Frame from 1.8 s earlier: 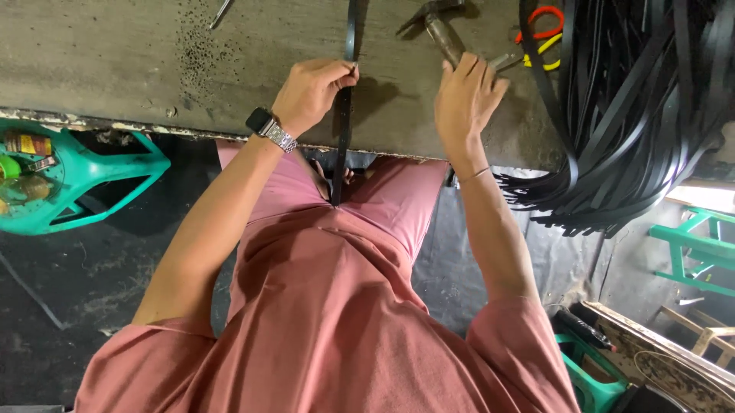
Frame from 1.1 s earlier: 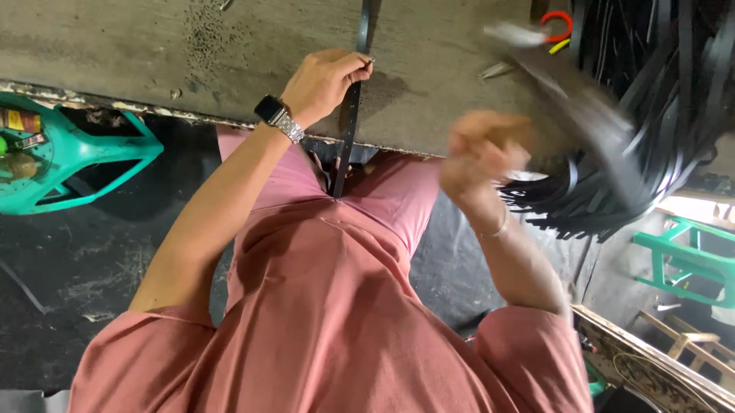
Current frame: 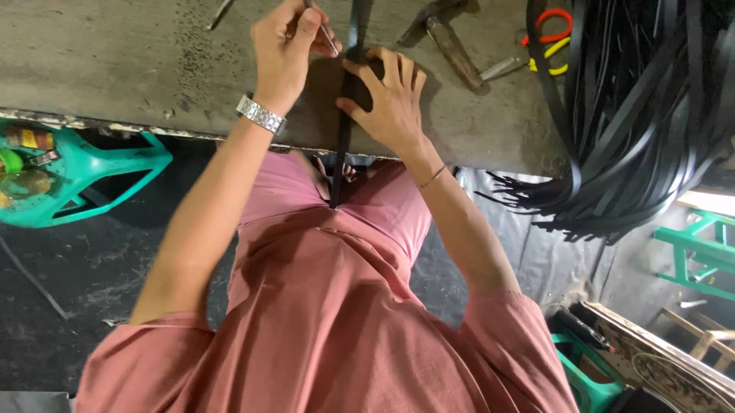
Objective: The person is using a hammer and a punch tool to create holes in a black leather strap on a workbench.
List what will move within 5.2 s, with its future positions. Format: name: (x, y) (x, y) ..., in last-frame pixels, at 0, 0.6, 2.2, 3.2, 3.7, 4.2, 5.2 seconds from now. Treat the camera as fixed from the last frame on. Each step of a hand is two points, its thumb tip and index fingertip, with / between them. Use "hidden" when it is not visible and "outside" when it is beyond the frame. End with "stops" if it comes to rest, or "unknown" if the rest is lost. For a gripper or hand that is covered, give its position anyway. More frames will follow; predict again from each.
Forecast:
wooden-handled hammer: (450, 46) (450, 46) (444, 37) (388, 90) (460, 44) stops
thin metal punch: (323, 30) (342, 52) (360, 72) (357, 76) (360, 72) (339, 58) (336, 65)
black leather strap: (347, 98) (350, 95) (346, 109) (342, 116) (347, 110) stops
left hand: (321, 16)/(330, 30) (352, 57)/(351, 59) (357, 77)/(359, 79) (358, 77)/(358, 77) (361, 81)/(358, 77) (333, 48)/(339, 60) (342, 74)/(345, 77)
right hand: (338, 100)/(353, 69) (335, 106)/(356, 58) (440, 68)/(458, 48) (405, 120)/(426, 130) (425, 59)/(446, 41) (351, 92)/(355, 73) (341, 120)/(354, 95)

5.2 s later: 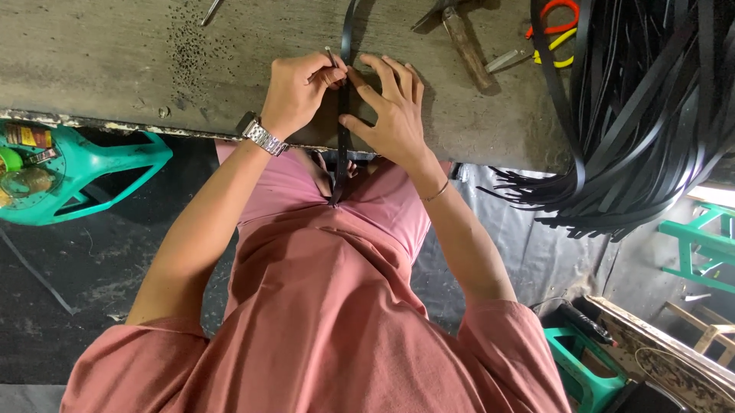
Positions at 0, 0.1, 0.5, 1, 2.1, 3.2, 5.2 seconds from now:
wooden-handled hammer: (463, 41) (463, 41) (463, 41) (455, 32) (463, 58) (462, 48) (384, 86)
thin metal punch: (333, 60) (333, 59) (338, 65) (351, 74) (353, 73) (330, 42) (343, 60)
left hand: (340, 69)/(343, 72) (336, 70)/(345, 73) (342, 75)/(346, 80) (352, 85)/(352, 83) (350, 83)/(346, 86) (344, 50)/(341, 54) (349, 65)/(348, 70)
right hand: (339, 116)/(353, 90) (340, 117)/(353, 90) (341, 116)/(349, 79) (463, 58)/(476, 43) (447, 80)/(472, 89) (343, 98)/(349, 63) (396, 116)/(414, 128)

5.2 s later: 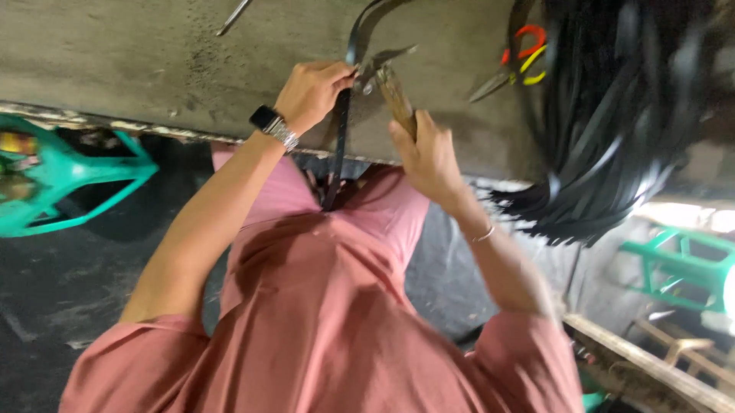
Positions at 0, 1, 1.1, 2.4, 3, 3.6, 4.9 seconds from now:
wooden-handled hammer: (394, 92) (465, 52) (465, 52) (465, 52) (467, 42) (405, 90) (450, 65)
thin metal punch: (355, 70) (329, 31) (336, 41) (357, 62) (364, 71) (356, 80) (283, 16)
black leather strap: (343, 112) (355, 87) (357, 86) (354, 99) (349, 108) (342, 117) (353, 90)
left hand: (360, 75)/(359, 79) (336, 26)/(338, 34) (344, 35)/(343, 44) (361, 70)/(360, 73) (362, 78)/(362, 79) (363, 78)/(359, 80) (312, 45)/(299, 36)
right hand: (403, 120)/(418, 132) (348, 98)/(355, 65) (347, 103)/(358, 60) (349, 113)/(366, 59) (452, 71)/(468, 90) (415, 109)/(433, 125) (366, 87)/(371, 63)

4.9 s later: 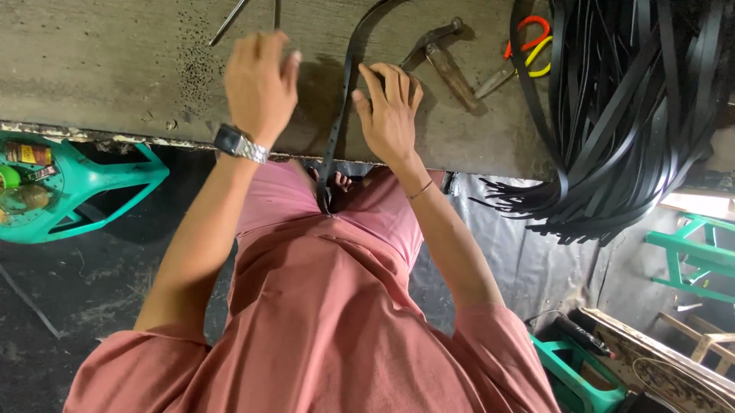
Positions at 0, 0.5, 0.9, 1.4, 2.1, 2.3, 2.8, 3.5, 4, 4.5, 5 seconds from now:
black leather strap: (343, 98) (357, 91) (339, 75) (290, 17) outside outside outside hidden hidden hidden hidden
black leather strap: (535, 108) (535, 108) (535, 108) (535, 108) (535, 108) (535, 108) (535, 108) (535, 108) (535, 108) (535, 108) (570, 170)
left hand: (301, 53)/(287, 45) (338, 98)/(345, 96) (327, 38)/(342, 45) outside outside outside outside (408, 92)/(408, 91) (478, 142)/(480, 141) (513, 169)/(512, 173) (510, 178)/(506, 182)
right hand: (356, 94)/(362, 68) (356, 100)/(356, 82) (360, 110)/(343, 103) (396, 80)/(388, 82) outside outside outside (458, 91)/(465, 78) (454, 163)/(474, 144) (531, 196)/(542, 189) (538, 190)/(536, 201)

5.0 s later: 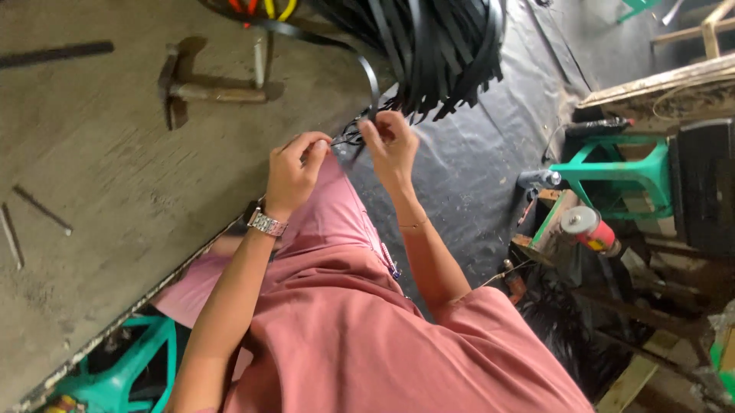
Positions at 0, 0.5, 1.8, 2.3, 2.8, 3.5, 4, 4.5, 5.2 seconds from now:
thin metal punch: (42, 210) (42, 210) (42, 210) (43, 204) (73, 213) (79, 210) (83, 209) (87, 205) (109, 195)
black leather strap: (370, 80) (239, 126) (183, 169) (179, 167) (189, 173) (197, 181) stops
left hand: (322, 143)/(331, 143) (205, 215)/(219, 202) (74, 224)/(80, 234) (53, 210)/(57, 227) (86, 214)/(85, 206) (76, 205)/(85, 202) (82, 205)/(91, 202) (93, 201)/(96, 198) (121, 193)/(124, 199)
right hand: (364, 120)/(376, 127) (183, 116)/(177, 127) (130, 217)/(102, 192) (132, 226)/(92, 177) (143, 233)/(99, 183) (144, 230)/(102, 181) (143, 230)/(101, 182) (142, 229)/(102, 182) (156, 216)/(103, 175)

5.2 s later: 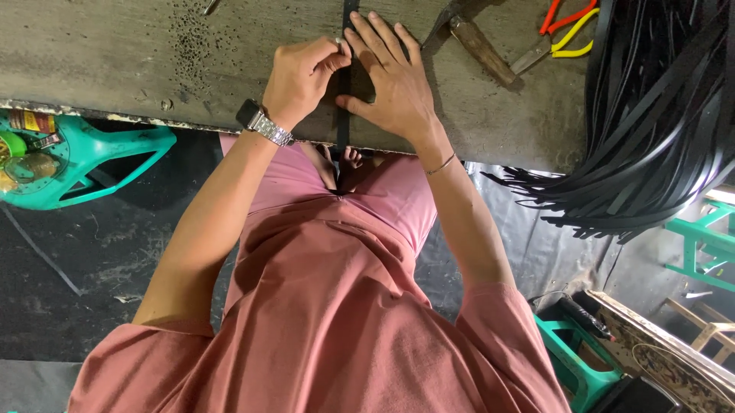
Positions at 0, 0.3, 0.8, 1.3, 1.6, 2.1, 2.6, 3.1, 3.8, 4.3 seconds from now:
wooden-handled hammer: (477, 44) (467, 36) (420, 89) (375, 100) (451, 50) (441, 77) (441, 77) (441, 77) (441, 77) (422, 114)
thin metal punch: (341, 47) (350, 52) (353, 56) (352, 57) (353, 59) (335, 32) (325, 42) (331, 49) (344, 59) (351, 61)
black leather strap: (343, 80) (346, 91) (341, 98) (340, 99) (343, 101) (343, 74) (342, 84) (342, 88) (341, 102) (340, 106)
left hand: (349, 55)/(346, 61) (355, 61)/(353, 65) (358, 63)/(354, 59) (358, 62)/(355, 57) (354, 64)/(353, 60) (346, 44)/(346, 51) (335, 46)/(334, 49) (338, 52)/(339, 57) (348, 67)/(349, 68) (352, 68)/(350, 68)
right hand: (340, 93)/(351, 28) (459, 52)/(484, 27) (410, 102)/(423, 92) (404, 112)/(428, 118) (462, 55)/(481, 53) (338, 81)/(345, 53) (331, 104)/(344, 56) (331, 101)/(347, 58) (396, 69)/(423, 36) (411, 113)/(423, 112)

